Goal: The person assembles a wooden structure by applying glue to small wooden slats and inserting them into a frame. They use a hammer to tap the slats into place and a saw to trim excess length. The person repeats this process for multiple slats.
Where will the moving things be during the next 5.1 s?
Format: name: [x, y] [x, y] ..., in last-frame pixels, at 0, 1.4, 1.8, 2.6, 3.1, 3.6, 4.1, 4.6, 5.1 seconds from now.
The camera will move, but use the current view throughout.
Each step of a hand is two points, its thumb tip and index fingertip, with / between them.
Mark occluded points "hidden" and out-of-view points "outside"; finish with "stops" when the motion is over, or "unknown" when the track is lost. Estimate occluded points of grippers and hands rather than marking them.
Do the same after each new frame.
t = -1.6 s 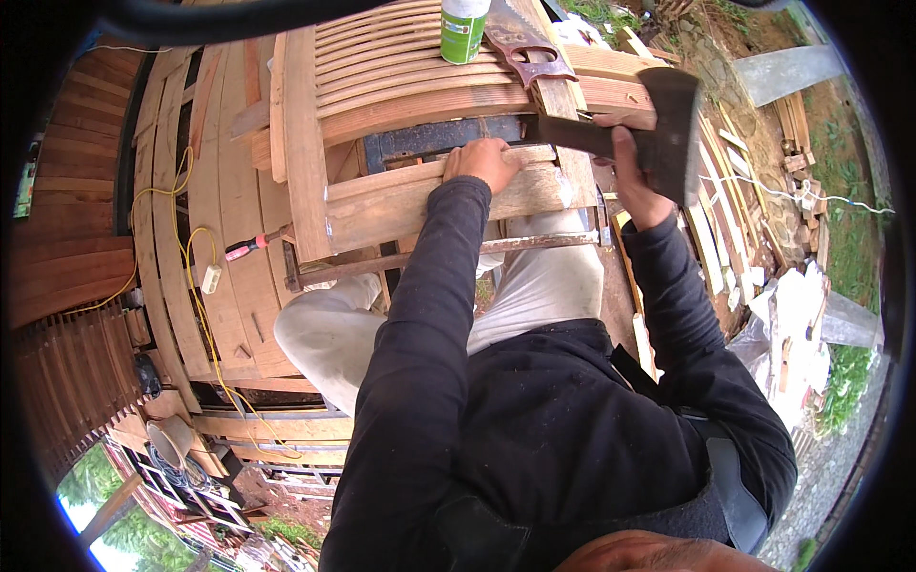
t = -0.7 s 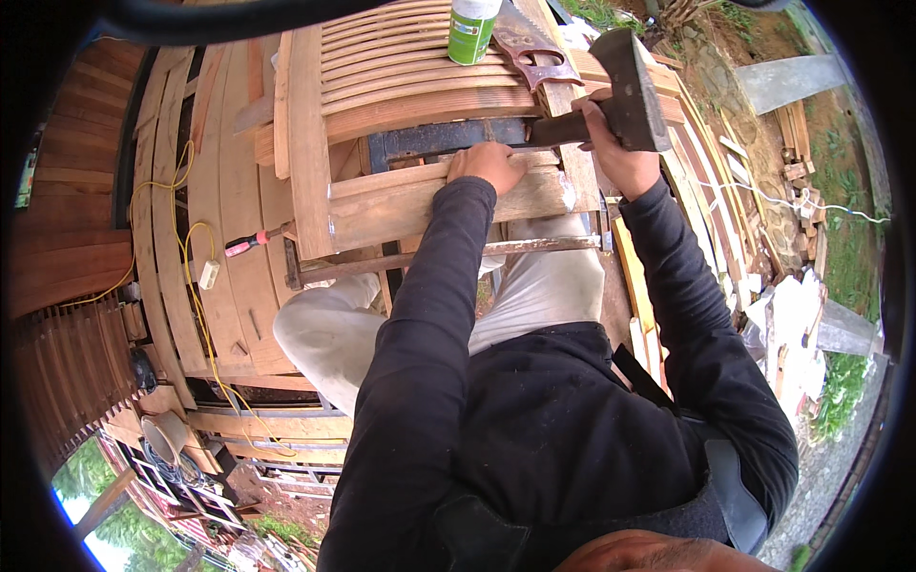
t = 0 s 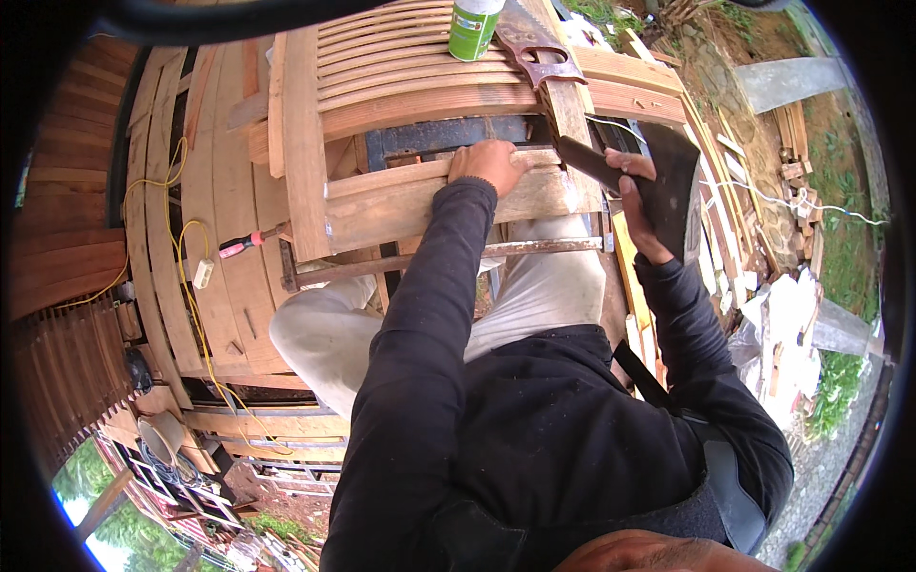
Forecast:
hatchet with dark handle: [633, 180] [695, 212] [693, 191] [660, 136] [369, 75] [387, 86] stops
left hand: [530, 164]/[509, 152] [515, 172]/[498, 157] [515, 174]/[499, 160] [520, 172]/[505, 158] [391, 175]/[388, 160] [428, 197]/[416, 180] [417, 207]/[416, 183] [515, 159]/[524, 161] [536, 167]/[546, 162]
right hand: [618, 173]/[618, 155] [702, 205]/[702, 194] [709, 181]/[703, 170] [664, 128]/[657, 112] [370, 92]/[370, 68] [374, 130]/[374, 115] [434, 197]/[444, 184] [433, 215]/[433, 215] [426, 211]/[416, 200]

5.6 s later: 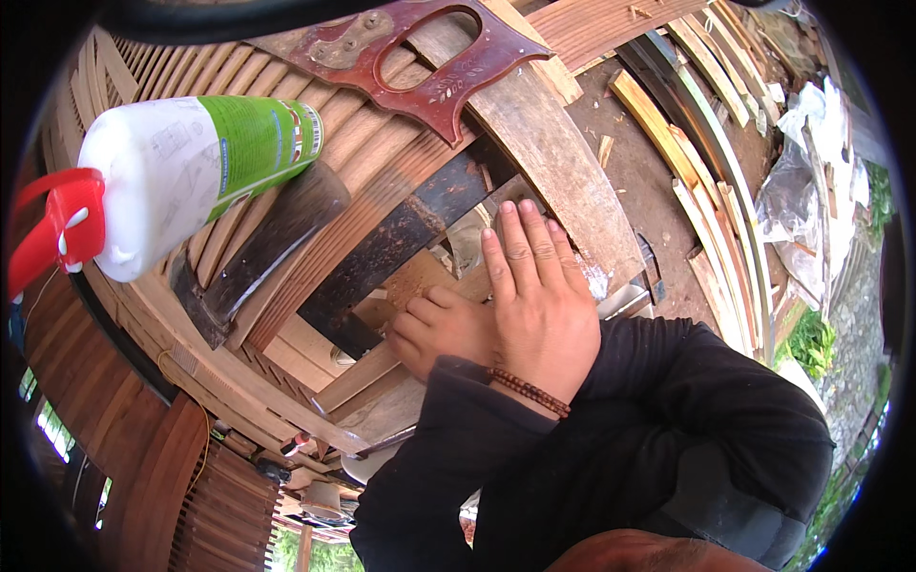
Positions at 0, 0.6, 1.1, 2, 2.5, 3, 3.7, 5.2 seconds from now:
left hand: [492, 304]/[461, 250] [532, 289]/[521, 223] [548, 269]/[546, 220] [400, 361]/[374, 338] [403, 360]/[376, 339] [402, 360]/[377, 338] [399, 357]/[378, 335] [447, 355]/[393, 337]
right hand: [510, 273]/[496, 223] [470, 262]/[466, 212] [495, 255]/[506, 209] [421, 356]/[416, 328] [427, 354]/[418, 328] [423, 354]/[414, 332] [425, 348]/[419, 328] [581, 348]/[575, 331]

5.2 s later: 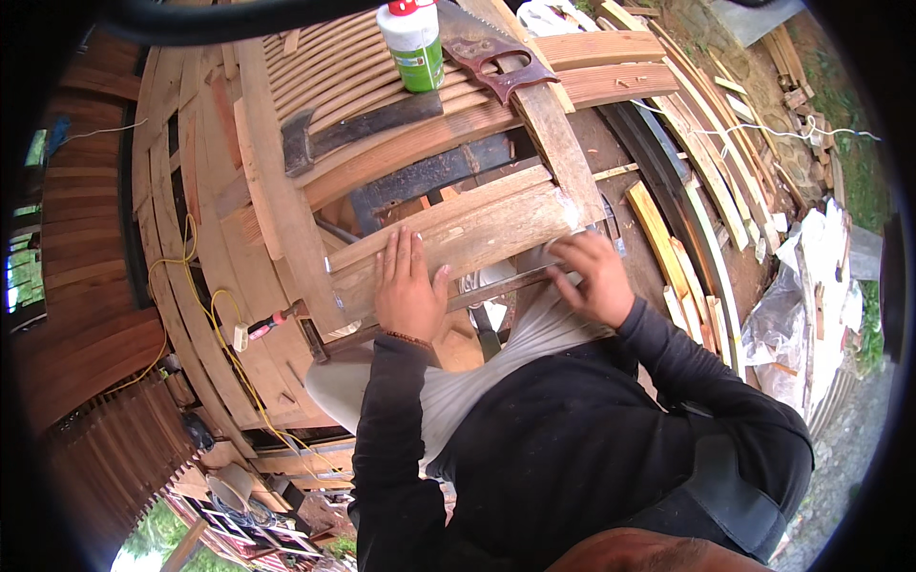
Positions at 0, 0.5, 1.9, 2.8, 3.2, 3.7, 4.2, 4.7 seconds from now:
left hand: [446, 271]/[413, 236] [471, 284]/[449, 249] [550, 230]/[547, 205] [469, 257]/[477, 244] [430, 305]/[434, 288] [389, 319]/[380, 302] [381, 299]/[376, 287] [397, 300]/[366, 302]
right hand: [554, 275]/[552, 252] [592, 201]/[591, 174] [587, 218]/[595, 195] [590, 217]/[596, 196] [603, 211]/[604, 191] [610, 203]/[608, 185] stops

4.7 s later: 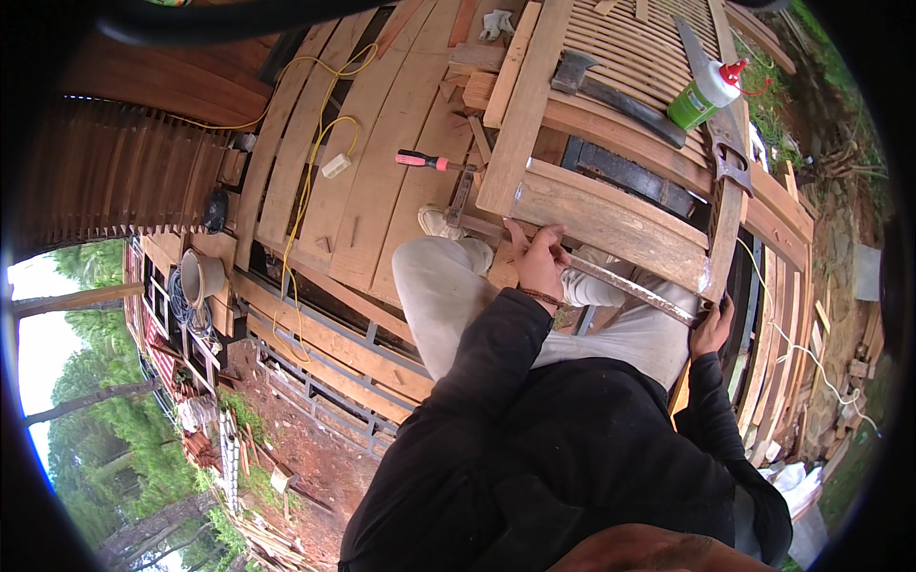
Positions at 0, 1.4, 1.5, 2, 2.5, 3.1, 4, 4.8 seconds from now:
left hand: [551, 234]/[509, 219] [496, 231]/[496, 196] [498, 232]/[496, 200] [524, 235]/[523, 201] [574, 257]/[579, 220] [600, 265]/[617, 223] [572, 253]/[572, 224] [615, 281]/[625, 243]

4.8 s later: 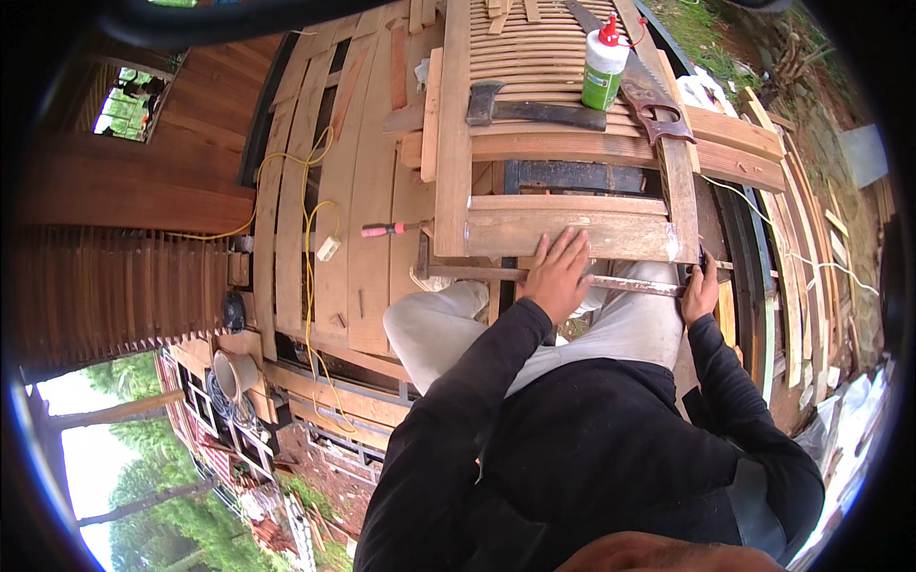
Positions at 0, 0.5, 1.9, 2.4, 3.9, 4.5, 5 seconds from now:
left hand: [588, 278]/[585, 239] [593, 279]/[582, 232] [544, 213]/[535, 193] [552, 228]/[545, 206] [572, 218]/[560, 219] [583, 224]/[574, 226] [585, 222]/[575, 228]
right hand: [696, 266]/[702, 249] [692, 262]/[699, 246] [678, 277]/[691, 257] [679, 300]/[694, 277] [676, 210]/[685, 182] [482, 37]/[482, 18] [500, 18]/[504, 13]

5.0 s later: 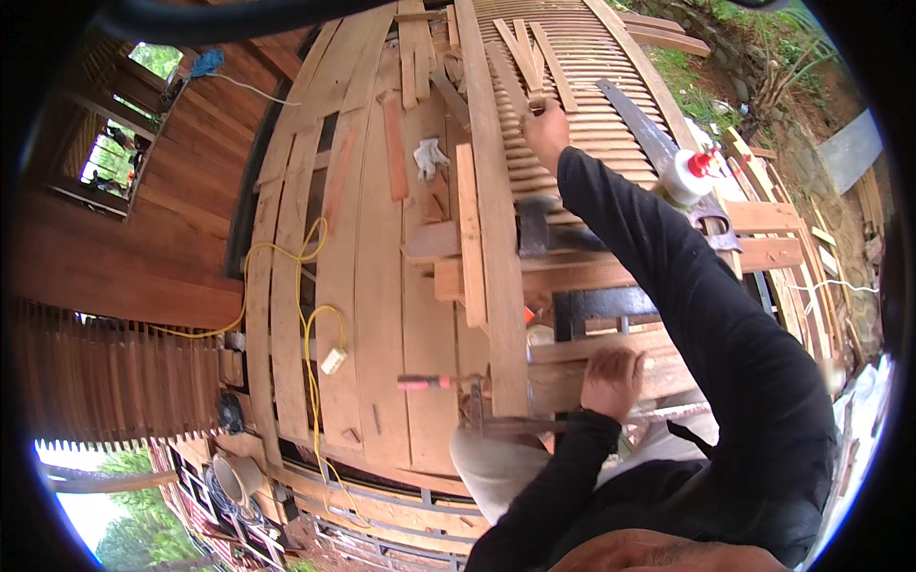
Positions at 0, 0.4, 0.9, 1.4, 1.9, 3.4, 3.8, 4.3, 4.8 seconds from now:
hatchet with dark handle: [555, 232] [555, 232] [555, 232] [555, 232] [555, 232] [555, 232] [555, 232] [564, 236] [709, 403]
thin wooden slat: [508, 82] [656, 194] [649, 345] [661, 351] [632, 317] [624, 313] [627, 319] [614, 321] [599, 319]
left hand: [642, 356]/[631, 363] [634, 350]/[624, 349] [661, 384]/[662, 370] [648, 363]/[650, 336] [620, 335]/[621, 310] [619, 329]/[611, 306] [617, 330]/[607, 306] [633, 331]/[620, 306] [641, 329]/[628, 303]
right hand: [530, 108]/[533, 102] [713, 279]/[704, 258] [746, 358]/[740, 353] [741, 348]/[736, 342] [725, 309]/[720, 303] [711, 310]/[705, 302] [657, 337]/[654, 318] [585, 251]/[579, 226] [700, 426]/[693, 382]

